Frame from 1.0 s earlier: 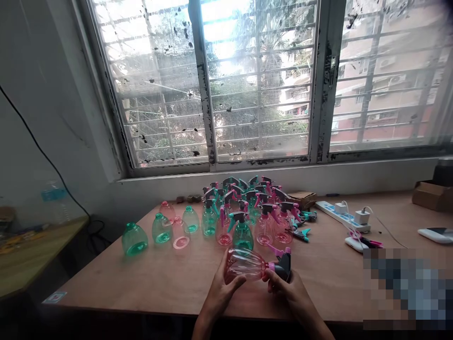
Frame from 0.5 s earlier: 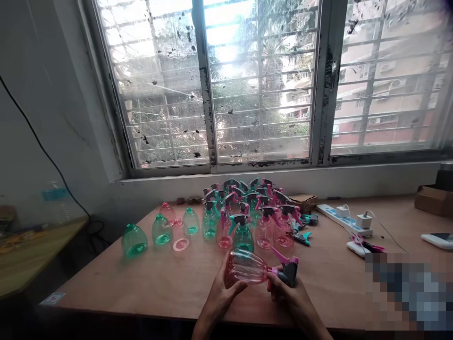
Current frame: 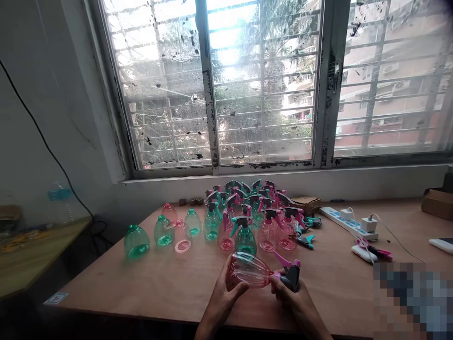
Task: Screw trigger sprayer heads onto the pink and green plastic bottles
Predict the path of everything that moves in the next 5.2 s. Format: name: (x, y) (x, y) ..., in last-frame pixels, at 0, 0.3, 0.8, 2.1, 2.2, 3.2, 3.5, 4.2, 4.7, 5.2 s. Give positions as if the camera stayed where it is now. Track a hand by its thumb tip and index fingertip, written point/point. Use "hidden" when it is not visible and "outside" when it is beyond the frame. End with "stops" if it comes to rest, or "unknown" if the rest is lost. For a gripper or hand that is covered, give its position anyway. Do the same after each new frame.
left hand: (246, 283)/(238, 253) (249, 287)/(239, 252) (250, 288)/(238, 251) (243, 279)/(236, 258) (244, 281)/(236, 260) (241, 273)/(239, 259) (240, 271)/(239, 258) (243, 272)/(241, 258) stops
right hand: (272, 275)/(273, 282) (274, 273)/(274, 279) (275, 272)/(275, 279) (271, 275)/(272, 281) (270, 276)/(272, 278) (274, 277)/(277, 273) (274, 277)/(276, 276) (275, 274)/(276, 274) stops

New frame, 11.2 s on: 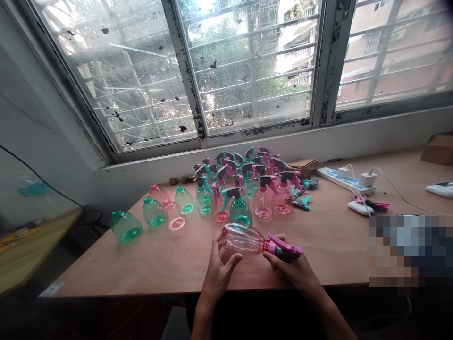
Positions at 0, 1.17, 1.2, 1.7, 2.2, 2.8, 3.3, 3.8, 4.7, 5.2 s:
pink and black trigger sprayer head: (285, 251) (284, 249) (284, 248) (283, 250) (290, 247) stops
left hand: (239, 250)/(227, 230) (232, 244)/(228, 229) (232, 244)/(228, 229) (233, 245)/(228, 231) (236, 248)/(228, 229) (240, 252)/(228, 228) (239, 251)/(230, 230) (236, 251)/(229, 229) (233, 249)/(227, 234) (235, 247)/(228, 230)
right hand: (264, 252)/(267, 244) (264, 250)/(267, 240) (265, 249)/(267, 240) (263, 252)/(267, 244) (268, 246)/(268, 241) stops

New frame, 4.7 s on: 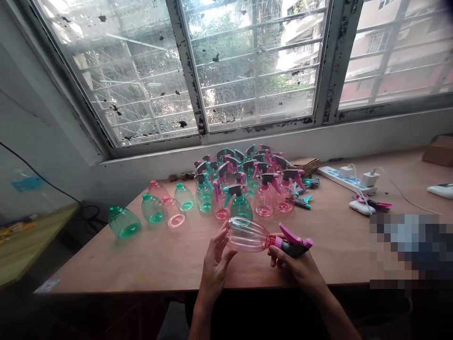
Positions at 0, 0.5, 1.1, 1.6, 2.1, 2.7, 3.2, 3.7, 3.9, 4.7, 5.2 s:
right hand: (270, 244)/(268, 238) (272, 245)/(269, 237) (271, 245)/(272, 240) (270, 244)/(271, 238) (268, 243)/(271, 238) (270, 244)/(271, 239) (271, 244)/(271, 241) (272, 245)/(271, 241) (268, 248)/(270, 243) (268, 245)/(269, 242) (270, 243)/(270, 254)

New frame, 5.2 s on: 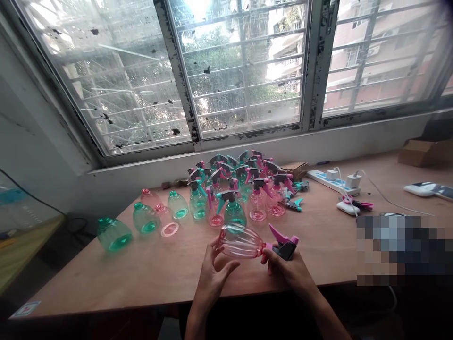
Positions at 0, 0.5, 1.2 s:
pink ribbed plastic bottle: (241, 242) (231, 260) (250, 245)
pink and black trigger sprayer head: (284, 248) (271, 257) (278, 214)
left hand: (234, 257)/(224, 238) (226, 250)/(222, 241) (249, 267)/(233, 234)
right hand: (263, 248)/(264, 260) (255, 266)/(256, 264) (263, 221)/(272, 224)

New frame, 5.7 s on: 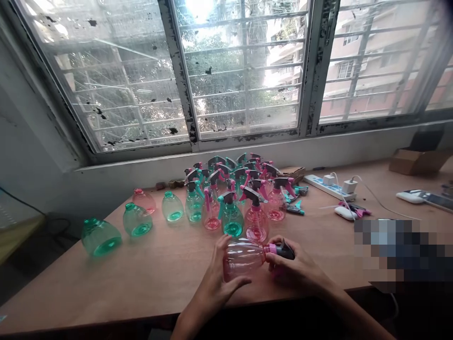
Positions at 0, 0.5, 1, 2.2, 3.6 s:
left hand: (248, 277)/(230, 235) (244, 272)/(221, 230) (243, 270)/(225, 230) (247, 280)/(229, 234) (245, 280)/(223, 233)
right hand: (267, 255)/(270, 251) (272, 258)/(273, 252) stops

